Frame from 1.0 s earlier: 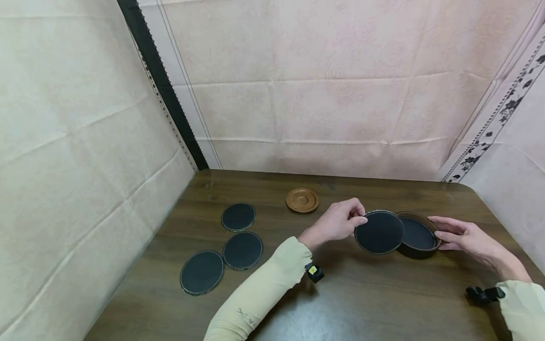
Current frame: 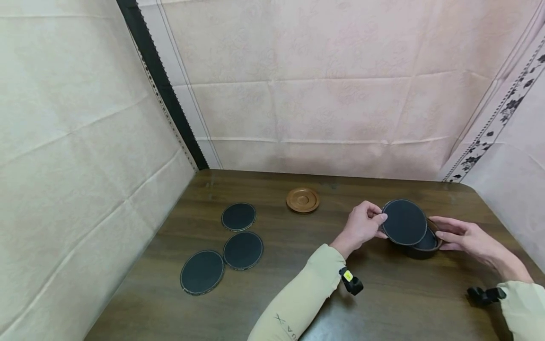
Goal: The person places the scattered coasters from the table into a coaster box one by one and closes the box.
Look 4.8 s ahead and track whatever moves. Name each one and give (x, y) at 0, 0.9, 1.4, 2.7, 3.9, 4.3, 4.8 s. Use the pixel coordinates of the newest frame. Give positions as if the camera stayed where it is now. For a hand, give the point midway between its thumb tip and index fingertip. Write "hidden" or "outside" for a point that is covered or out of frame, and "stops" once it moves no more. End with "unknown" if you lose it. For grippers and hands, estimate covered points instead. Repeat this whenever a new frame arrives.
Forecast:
round black coaster: (404, 223) (416, 231) stops
left hand: (384, 216) (395, 220) (392, 220) (375, 219) (327, 212) (310, 213) (286, 221)

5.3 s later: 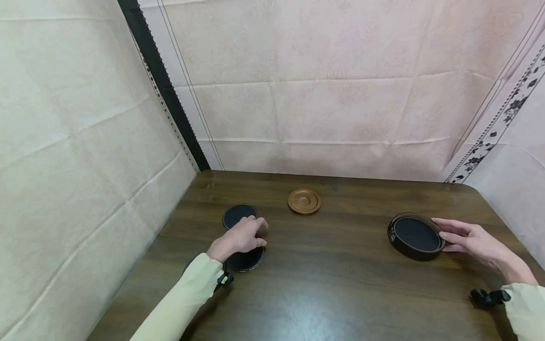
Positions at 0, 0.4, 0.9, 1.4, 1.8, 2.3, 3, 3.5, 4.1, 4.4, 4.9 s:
round black coaster: (245, 257) (245, 255) (245, 253) (244, 252) (251, 246) (279, 235) (317, 222) (339, 216) (367, 209) (379, 210) (392, 217)
left hand: (265, 236) (258, 246) (255, 246) (255, 242) (257, 238) (278, 224) (306, 210) (325, 204) (349, 200) (359, 202) (372, 209)

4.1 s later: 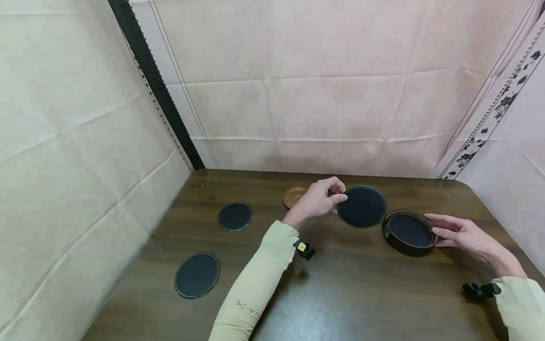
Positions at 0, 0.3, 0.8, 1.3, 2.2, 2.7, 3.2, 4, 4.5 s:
round black coaster: (361, 207) (373, 208) (386, 214) (398, 219) (409, 227) stops
left hand: (344, 198) (353, 200) (367, 207) (377, 213) (390, 216) (391, 221) (386, 218) (346, 207) (318, 204)

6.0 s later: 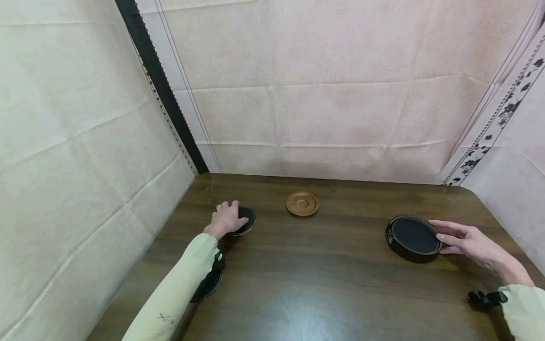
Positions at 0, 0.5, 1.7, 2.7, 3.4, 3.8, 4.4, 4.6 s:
round black coaster: (240, 221) (241, 222) (247, 218) (291, 210) (343, 212) (362, 215) (392, 216) (393, 217)
left hand: (241, 211) (241, 212) (247, 202) (286, 199) (331, 200) (348, 204) (375, 209) (376, 211)

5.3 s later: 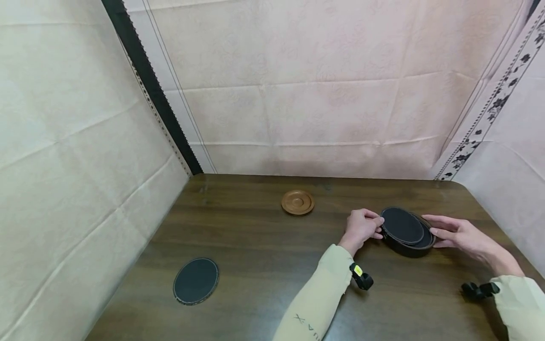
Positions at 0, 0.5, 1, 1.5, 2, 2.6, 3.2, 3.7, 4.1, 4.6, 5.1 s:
left hand: (382, 219) (386, 227) (374, 229) (345, 223) (316, 221) (294, 224) (261, 237) (234, 242) (216, 254) (207, 261) (205, 263)

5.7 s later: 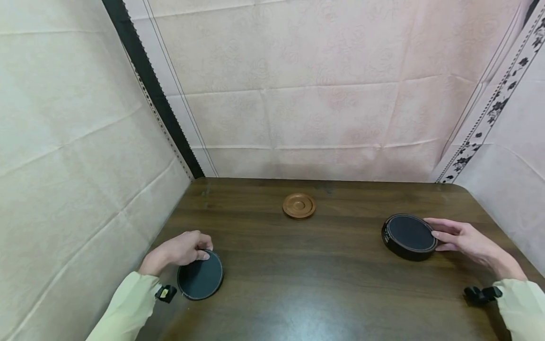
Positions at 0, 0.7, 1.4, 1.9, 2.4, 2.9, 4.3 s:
round black coaster: (200, 275) (230, 265) (257, 253) (277, 241) (301, 231) (327, 225) (395, 220)
left hand: (207, 257) (224, 251) (249, 237) (270, 227) (292, 218) (316, 212) (377, 213)

